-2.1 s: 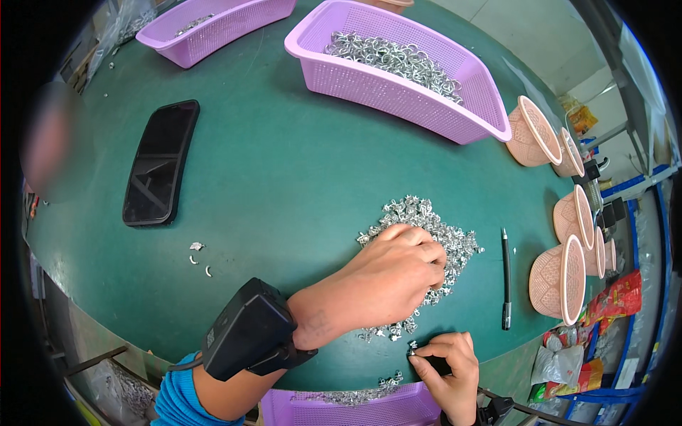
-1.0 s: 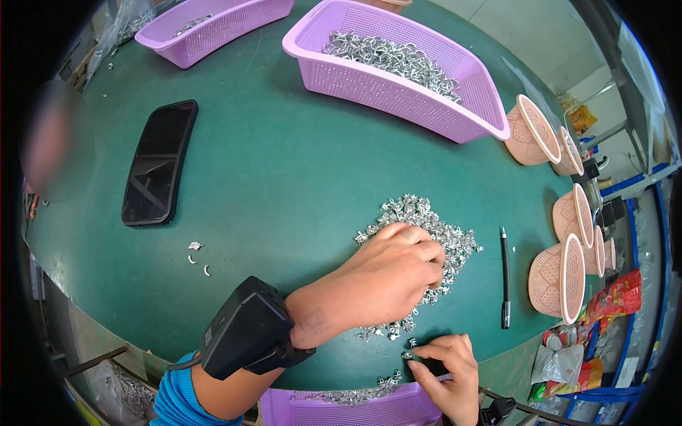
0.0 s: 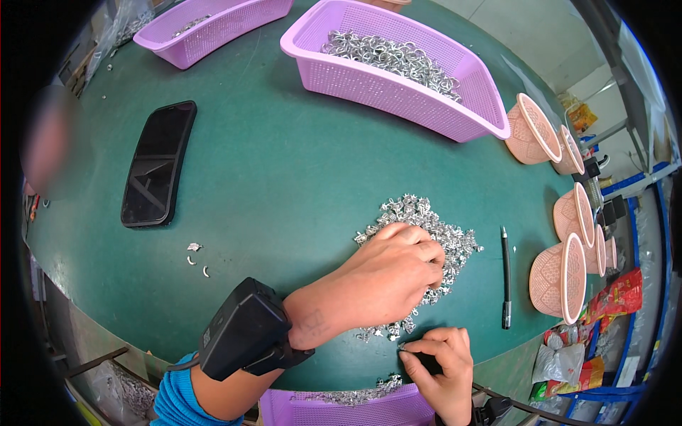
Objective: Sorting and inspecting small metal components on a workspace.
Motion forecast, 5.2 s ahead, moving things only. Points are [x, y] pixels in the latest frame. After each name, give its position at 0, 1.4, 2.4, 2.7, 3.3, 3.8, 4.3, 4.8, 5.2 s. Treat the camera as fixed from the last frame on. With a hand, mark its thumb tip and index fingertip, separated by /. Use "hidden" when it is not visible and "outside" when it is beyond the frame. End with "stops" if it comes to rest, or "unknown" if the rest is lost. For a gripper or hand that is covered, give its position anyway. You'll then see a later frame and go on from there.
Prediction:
small silver metal part: [403, 347] [400, 353] [396, 356] [395, 359] [389, 366] [385, 380] hidden hidden hidden
right hand: [406, 357]/[411, 347] [403, 360]/[407, 352] [404, 359]/[408, 350] [418, 365]/[407, 356] [409, 369]/[396, 361] [405, 378]/[393, 372] [398, 387]/[397, 378] [407, 359]/[415, 343] [413, 365]/[418, 354]

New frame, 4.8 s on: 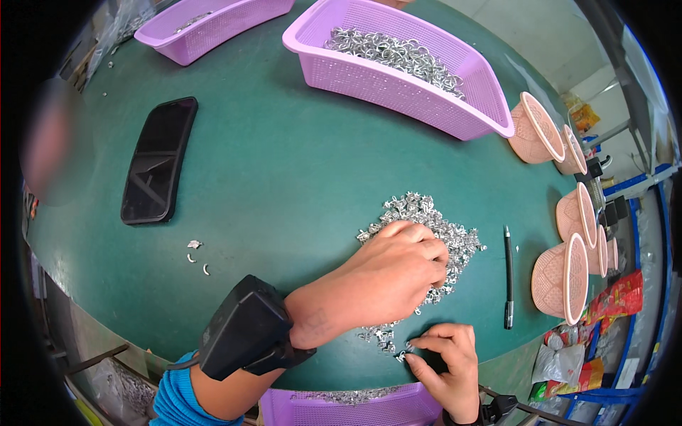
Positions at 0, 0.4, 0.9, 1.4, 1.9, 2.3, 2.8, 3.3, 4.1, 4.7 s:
small silver metal part: [409, 346] [408, 357] [398, 367] [393, 374] stops
small silver metal part: hidden hidden hidden hidden [390, 348] [401, 352] [425, 350] [433, 342] [414, 370] [410, 361]
right hand: [408, 359]/[417, 343] [414, 365]/[419, 354] [416, 373]/[412, 365] [418, 369]/[408, 362] [398, 358]/[405, 346] [413, 360]/[417, 348] [423, 354]/[428, 344] [444, 349]/[449, 343] [420, 374]/[425, 365] [416, 370]/[420, 358]

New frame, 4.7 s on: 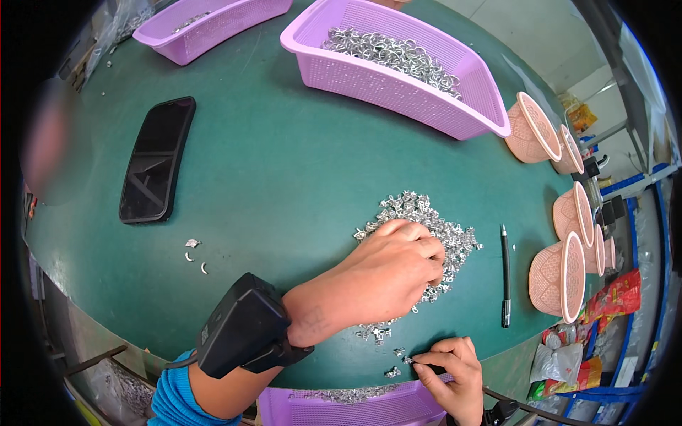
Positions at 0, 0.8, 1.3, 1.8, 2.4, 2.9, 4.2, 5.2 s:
small silver metal part: [408, 360] [393, 374] hidden hidden hidden hidden hidden hidden
small silver metal part: hidden hidden hidden [378, 340] [394, 350] [383, 366] hidden hidden
right hand: [414, 369]/[418, 357] [406, 365]/[409, 352] [411, 368]/[408, 360] [393, 356]/[386, 345] [414, 358]/[406, 349] [414, 368]/[400, 362] [383, 352]/[376, 332] [414, 356]/[412, 347]

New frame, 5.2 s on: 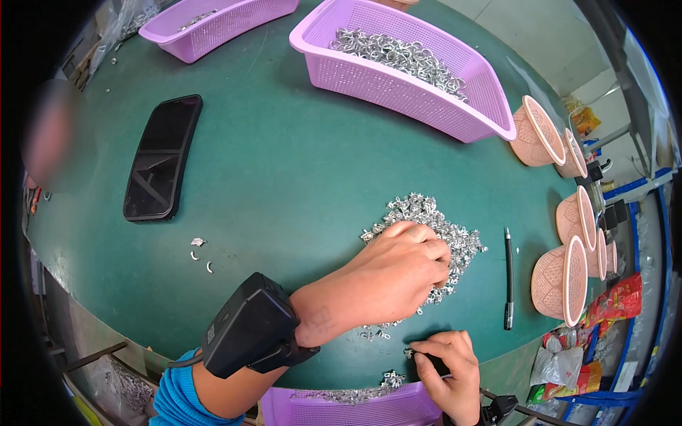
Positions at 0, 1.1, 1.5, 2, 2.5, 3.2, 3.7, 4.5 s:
right hand: [418, 358]/[416, 349] [398, 353]/[398, 339] [402, 367]/[390, 362] [420, 334]/[424, 309] [431, 334]/[434, 320] [408, 359]/[414, 347] stops

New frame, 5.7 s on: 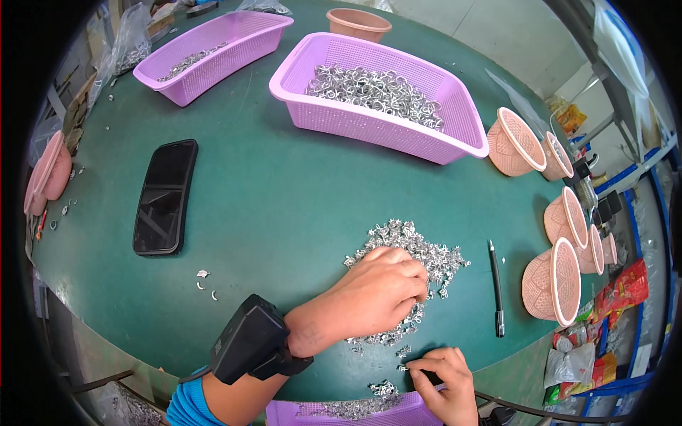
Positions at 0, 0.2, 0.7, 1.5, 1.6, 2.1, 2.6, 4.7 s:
small silver metal part: hidden hidden hidden [408, 348] [408, 348] [403, 358] [399, 369] hidden
right hand: [415, 374]/[415, 365] [415, 376]/[411, 368] [410, 376]/[408, 365] [406, 382]/[401, 373] [406, 388]/[399, 381] [411, 365]/[417, 352] [413, 372]/[412, 363] [414, 375]/[418, 364]

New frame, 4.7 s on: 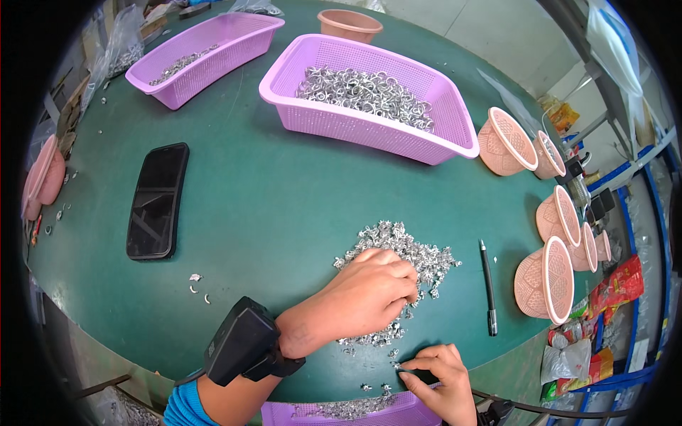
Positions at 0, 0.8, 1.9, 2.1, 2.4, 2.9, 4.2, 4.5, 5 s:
small silver metal part: [396, 365] [394, 370] [379, 382] [379, 382] hidden hidden hidden hidden hidden
small silver metal part: [393, 354] [393, 354] [390, 356] [387, 367] [383, 380] [383, 380] hidden hidden hidden
right hand: [406, 375]/[410, 364] [404, 376]/[406, 366] [398, 364]/[400, 354] [402, 366]/[395, 356] [405, 352]/[406, 339] [401, 358]/[406, 348] [373, 345]/[380, 339] [377, 349]/[383, 341] [382, 356]/[388, 348]

